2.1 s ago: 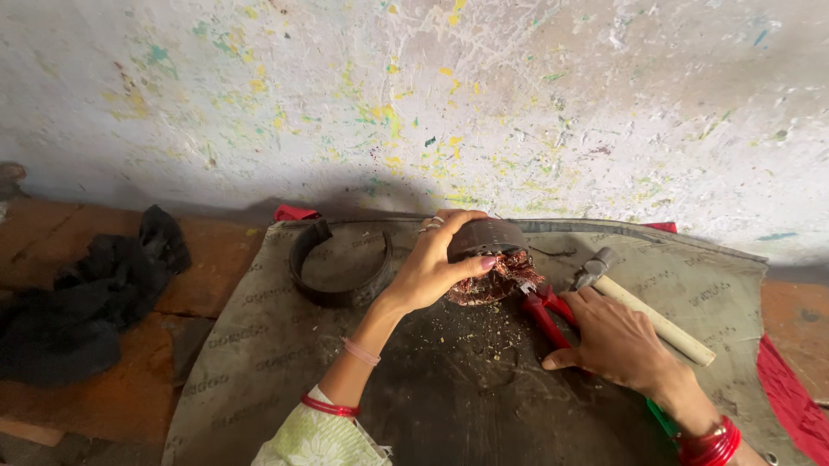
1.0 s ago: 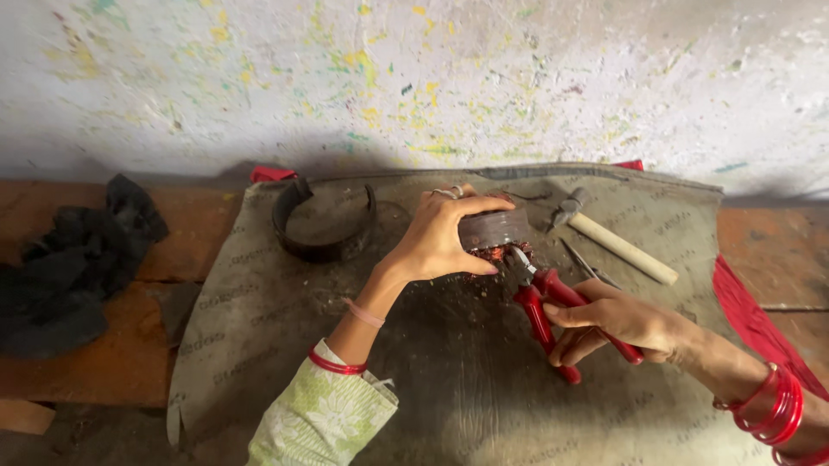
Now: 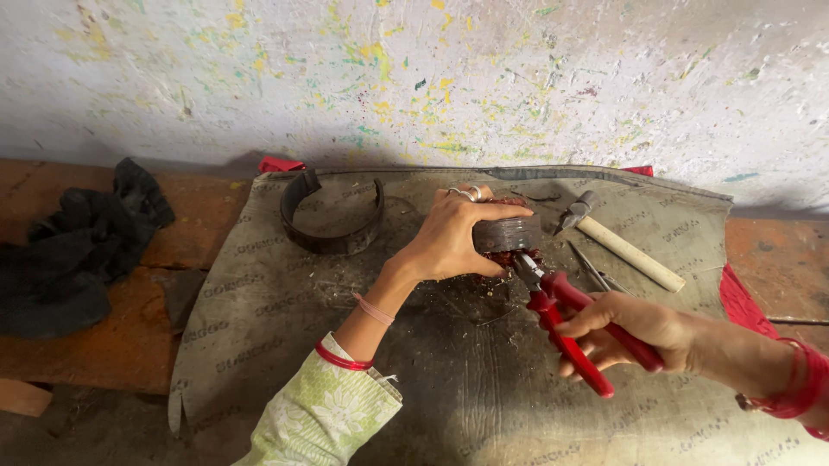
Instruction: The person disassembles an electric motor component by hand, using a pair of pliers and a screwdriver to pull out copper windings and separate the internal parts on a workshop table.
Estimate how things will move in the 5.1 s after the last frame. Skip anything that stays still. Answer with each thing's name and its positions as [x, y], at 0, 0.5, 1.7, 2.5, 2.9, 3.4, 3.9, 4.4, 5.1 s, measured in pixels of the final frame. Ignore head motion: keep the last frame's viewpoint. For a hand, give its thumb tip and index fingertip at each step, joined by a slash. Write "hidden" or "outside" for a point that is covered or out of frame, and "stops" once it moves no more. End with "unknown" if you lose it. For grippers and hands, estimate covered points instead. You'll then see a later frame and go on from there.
motor stator with copper windings: [505, 236] [502, 234] [486, 232] [481, 236] [477, 241] [481, 237] [485, 216] [467, 208] [489, 231]
red-handled cutting pliers: [565, 308] [558, 312] [556, 318] [549, 314] [546, 317] [556, 313] [547, 289] [563, 254] [550, 308]
left hand: [498, 275]/[525, 213] [499, 272]/[527, 205] [566, 295]/[572, 324] [573, 307]/[567, 332] [572, 310]/[561, 324] [574, 330]/[565, 330] [493, 165]/[482, 182] [441, 165]/[446, 176] [492, 191]/[492, 201]
right hand: [558, 320]/[549, 323] [572, 350]/[539, 329] [569, 361]/[541, 352] [553, 355]/[548, 362] [549, 364]/[555, 355] [557, 342]/[556, 351] [538, 302]/[530, 313] [564, 235]/[528, 251] [549, 310]/[550, 325]

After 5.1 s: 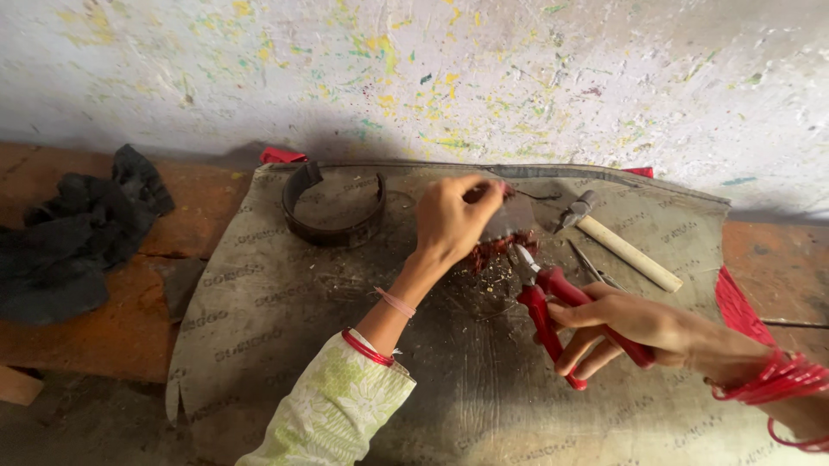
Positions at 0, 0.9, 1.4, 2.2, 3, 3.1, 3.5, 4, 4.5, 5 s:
motor stator with copper windings: [496, 225] [500, 237] [488, 244] [486, 250] [501, 258] [503, 257] [494, 237] [497, 284] [504, 265] [516, 239]
red-handled cutting pliers: [554, 303] [567, 301] [562, 317] [552, 325] [563, 340] [564, 341] [553, 313] [559, 375] [563, 350] [558, 316]
left hand: [501, 185]/[499, 195] [513, 203]/[510, 206] [513, 218]/[487, 198] [574, 308]/[573, 330] [613, 329]/[598, 363] [617, 335]/[603, 366] [588, 300]/[578, 326] [616, 371]/[601, 400] [611, 345]/[609, 383] [557, 210]/[513, 208]
right hand: [554, 304]/[553, 320] [559, 299]/[562, 327] [563, 345]/[555, 339] [562, 368]/[564, 365] [556, 361]/[560, 367] [557, 361]/[557, 365] [551, 354]/[546, 359] [555, 375]/[551, 378] [558, 380]/[552, 388] [562, 359]/[552, 355]

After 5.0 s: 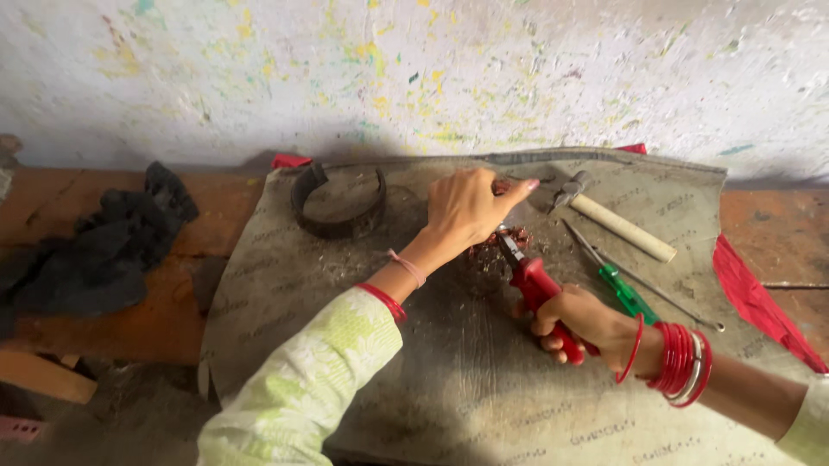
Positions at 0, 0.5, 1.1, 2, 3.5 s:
motor stator with copper windings: [490, 217] [486, 201] [466, 189] [477, 214] [479, 214]
red-handled cutting pliers: [538, 287] [514, 273] [553, 257] [528, 281] [530, 279]
left hand: [526, 189]/[489, 191] [491, 163]/[471, 188] [465, 148]/[449, 177] [500, 179]/[476, 206] [502, 179]/[478, 207]
right hand: [543, 326]/[534, 324] [531, 309]/[506, 297] [546, 273]/[526, 265] [529, 303]/[530, 301] [519, 306]/[527, 296]

